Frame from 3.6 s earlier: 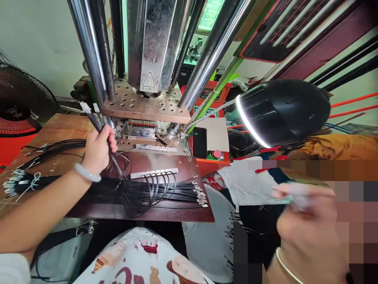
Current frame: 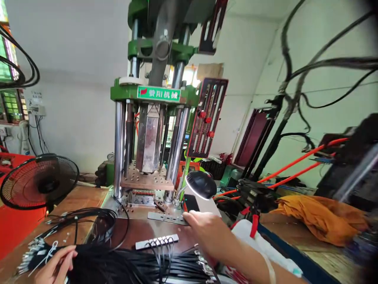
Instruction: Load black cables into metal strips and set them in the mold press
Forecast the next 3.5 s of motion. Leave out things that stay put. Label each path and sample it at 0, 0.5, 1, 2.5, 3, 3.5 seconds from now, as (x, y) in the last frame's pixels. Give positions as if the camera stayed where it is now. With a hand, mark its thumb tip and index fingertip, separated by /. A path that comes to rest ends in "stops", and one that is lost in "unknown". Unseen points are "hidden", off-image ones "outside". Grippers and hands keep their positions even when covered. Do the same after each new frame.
slotted metal strip: hidden hidden hidden (159, 221) (153, 199) (147, 198)
flat metal slide plate: (167, 218) (147, 25) (160, 23) hidden hidden hidden
right hand: (185, 221)/(176, 220) (171, 24)/(174, 24) (165, 19)/(184, 36) (176, 230)/(171, 226) (166, 201)/(163, 201) (166, 195)/(161, 194)

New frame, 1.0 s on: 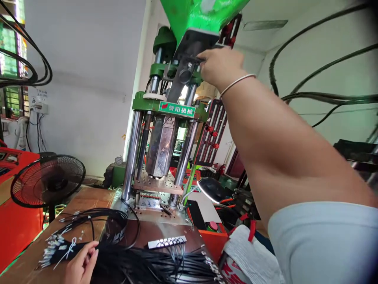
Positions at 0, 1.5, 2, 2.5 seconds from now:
slotted metal strip: hidden (169, 224) (162, 204) (157, 202)
right hand: (200, 57)/(210, 68) (186, 234)/(181, 229) (175, 205)/(171, 206) (174, 200)/(169, 198)

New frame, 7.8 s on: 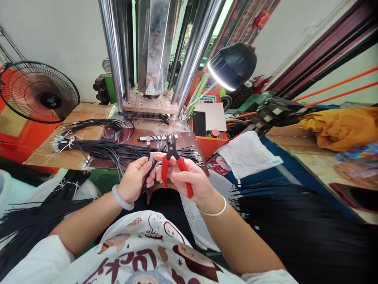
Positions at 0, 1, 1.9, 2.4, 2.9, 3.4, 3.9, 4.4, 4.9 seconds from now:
red-handled cutting pliers: (175, 162) (170, 171) (172, 169) (238, 175) (233, 183) (208, 187) (207, 187) (222, 195) (213, 192)
small bunch of black cables: (148, 166) (148, 168) (149, 165) (133, 180) (139, 177) (165, 203) (162, 205) (166, 210) (165, 193)
left hand: (156, 162)/(153, 171) (154, 162)/(149, 171) (152, 164)/(145, 179) (140, 207)/(137, 213) (155, 198)/(152, 199) (159, 192)/(159, 196) (154, 193)/(154, 196) (173, 230)/(175, 197) (182, 188)/(180, 201)
right hand: (171, 175)/(153, 158) (168, 175)/(168, 156) (171, 171)/(171, 152) (221, 173)/(227, 164) (221, 184)/(221, 174) (195, 192)/(193, 182) (192, 193)/(192, 184) (195, 197)/(201, 189) (189, 189)/(189, 184)

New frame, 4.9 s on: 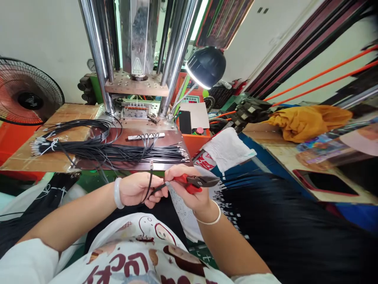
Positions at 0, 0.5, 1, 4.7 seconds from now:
red-handled cutting pliers: (194, 182) (189, 166) (173, 167) (240, 126)
slotted metal strip: (135, 110) (135, 110) (135, 110) (144, 114)
small bunch of black cables: (151, 188) (157, 174) (141, 155) hidden
left hand: (166, 182)/(165, 195) (162, 169)/(158, 181) (145, 151)/(150, 156) (133, 118)/(130, 118)
right hand: (173, 182)/(172, 177) (169, 167)/(169, 162) (163, 171)/(164, 155) (153, 110)/(154, 115)

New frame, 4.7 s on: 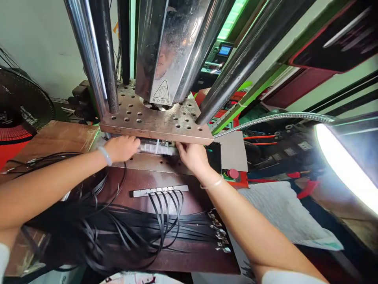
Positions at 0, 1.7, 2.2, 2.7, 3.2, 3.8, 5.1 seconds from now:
slotted metal strip: (157, 148) (164, 167) stops
slotted metal strip: (160, 190) (151, 140) (148, 141) (148, 137) (148, 137) (148, 137) hidden
black cables with metal plugs: hidden hidden hidden hidden hidden (160, 215) (194, 199)
set of looped black cables: (165, 213) (145, 159) stops
left hand: (141, 153)/(137, 151) (135, 143)/(145, 135) (142, 141)/(143, 139) (118, 181)/(118, 167) (86, 228)/(86, 219) (96, 282)/(100, 275) (198, 218)/(181, 214)
right hand: (172, 145)/(171, 149) (166, 143)/(161, 137) (156, 146)/(153, 140) (216, 235)/(225, 246) (194, 255)/(182, 235) outside (236, 202)/(225, 186)

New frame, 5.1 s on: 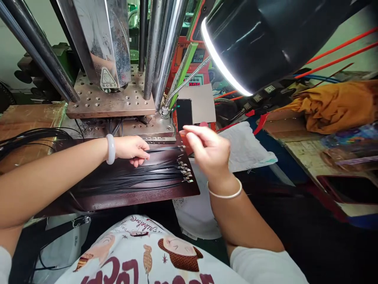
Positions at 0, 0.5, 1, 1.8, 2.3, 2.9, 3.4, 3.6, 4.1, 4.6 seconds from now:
black cables with metal plugs: (158, 151) (141, 145) (126, 141) (143, 161) (143, 172) (145, 167) (143, 170) (144, 171) (143, 172) (142, 175)
left hand: (156, 160)/(144, 162) (148, 150)/(151, 149) (137, 138)/(138, 136) (135, 146)/(142, 148) (136, 156)/(141, 160) (129, 153)/(132, 155) (129, 155)/(135, 158) (132, 161)/(137, 164) (116, 237)/(131, 235) unknown
right hand: (180, 138)/(173, 129) (146, 143)/(142, 136) (136, 151)/(135, 145) (153, 153)/(149, 154) (150, 160)/(145, 163) (158, 155)/(151, 156) (157, 159)/(149, 162) (157, 159)/(150, 161) (158, 160)/(150, 163) (173, 146)/(172, 141)

